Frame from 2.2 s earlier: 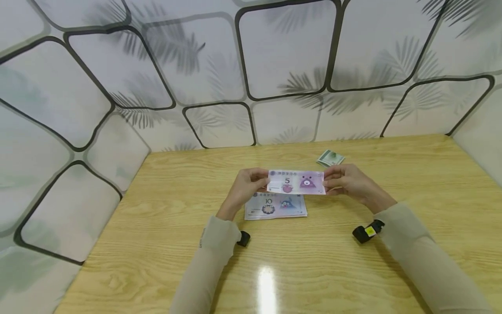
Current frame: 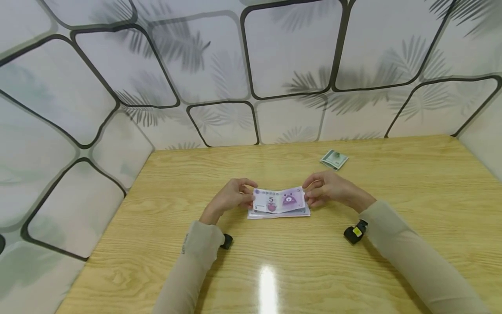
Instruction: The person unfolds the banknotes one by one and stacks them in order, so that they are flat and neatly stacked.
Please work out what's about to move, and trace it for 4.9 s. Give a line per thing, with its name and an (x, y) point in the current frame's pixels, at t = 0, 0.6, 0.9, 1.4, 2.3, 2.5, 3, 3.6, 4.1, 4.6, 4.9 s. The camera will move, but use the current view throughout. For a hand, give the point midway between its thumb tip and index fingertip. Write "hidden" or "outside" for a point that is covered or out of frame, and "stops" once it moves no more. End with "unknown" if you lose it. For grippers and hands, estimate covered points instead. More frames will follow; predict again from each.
pale green banknote: (334, 160) (334, 160) (334, 160) (334, 160) (334, 160) (334, 160) (327, 162) (320, 172) (327, 157) (321, 162) (318, 162)
left hand: (256, 191) (268, 172) (279, 167) (294, 160) (310, 160) (315, 159) (315, 161) (320, 158) (310, 148) (298, 155) (292, 157)
right hand: (305, 191) (330, 173) (341, 165) (351, 158) (350, 154) (348, 153) (337, 157) (331, 161) (330, 162) (332, 162) (336, 160)

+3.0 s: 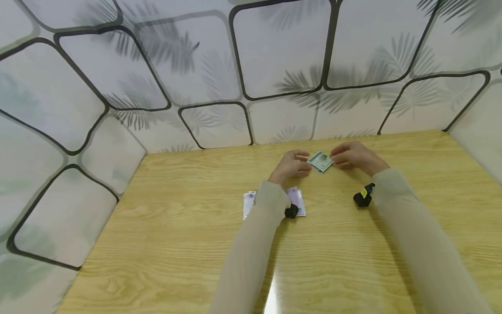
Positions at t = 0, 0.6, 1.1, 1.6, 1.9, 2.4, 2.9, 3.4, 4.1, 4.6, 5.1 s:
pale green banknote: (320, 161) (313, 171) (319, 157) (314, 161) (311, 161) (307, 165) (302, 168) (299, 171) (296, 172) (290, 176) (287, 179)
left hand: (309, 161) (314, 157) (303, 147) (292, 154) (286, 157) (283, 162) (277, 165) (273, 169) (272, 173) (264, 176) (261, 179)
right hand: (330, 156) (325, 160) (324, 161) (326, 161) (329, 159) (328, 161) (323, 163) (320, 165) (313, 168) (312, 169) (309, 173)

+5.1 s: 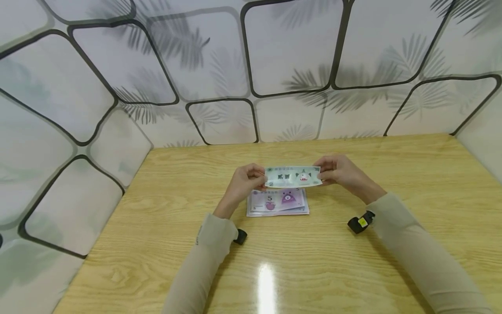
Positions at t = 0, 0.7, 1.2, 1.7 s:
pale green banknote: (293, 177) (287, 182) (283, 186) (281, 191)
left hand: (267, 176) (261, 180) (258, 181) (256, 185)
right hand: (314, 172) (308, 177) (305, 181) (304, 184)

